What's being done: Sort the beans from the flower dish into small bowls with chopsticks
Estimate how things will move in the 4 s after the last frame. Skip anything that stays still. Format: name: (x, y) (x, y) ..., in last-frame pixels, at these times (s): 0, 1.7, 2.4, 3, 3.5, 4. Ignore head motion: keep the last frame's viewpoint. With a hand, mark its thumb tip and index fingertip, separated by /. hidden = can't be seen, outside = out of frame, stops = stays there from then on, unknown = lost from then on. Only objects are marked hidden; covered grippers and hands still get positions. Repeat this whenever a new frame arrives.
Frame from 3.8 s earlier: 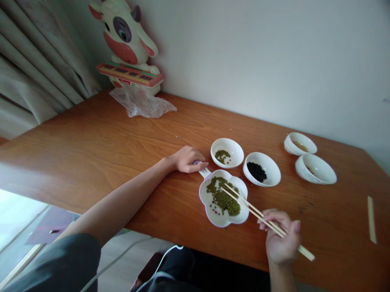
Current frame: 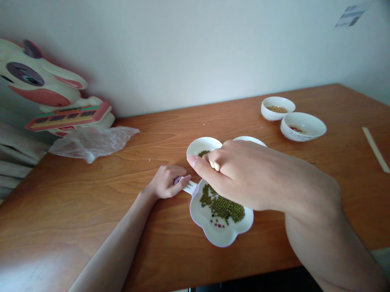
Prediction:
pair of wooden chopsticks: (214, 165) hidden (220, 162) (220, 165) (220, 163) (222, 161)

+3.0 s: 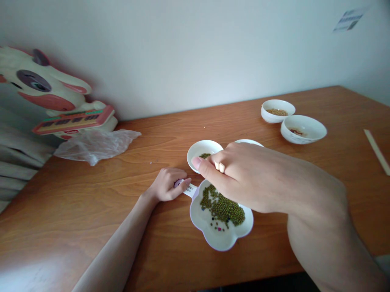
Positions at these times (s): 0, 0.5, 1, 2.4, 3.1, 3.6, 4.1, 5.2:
right hand: (202, 163)/(221, 186) (209, 169)/(226, 189) (208, 163)/(226, 185) (204, 163)/(225, 185) (205, 168)/(216, 183) (197, 162)/(215, 184) (205, 172)/(210, 183) (206, 170)/(209, 181)

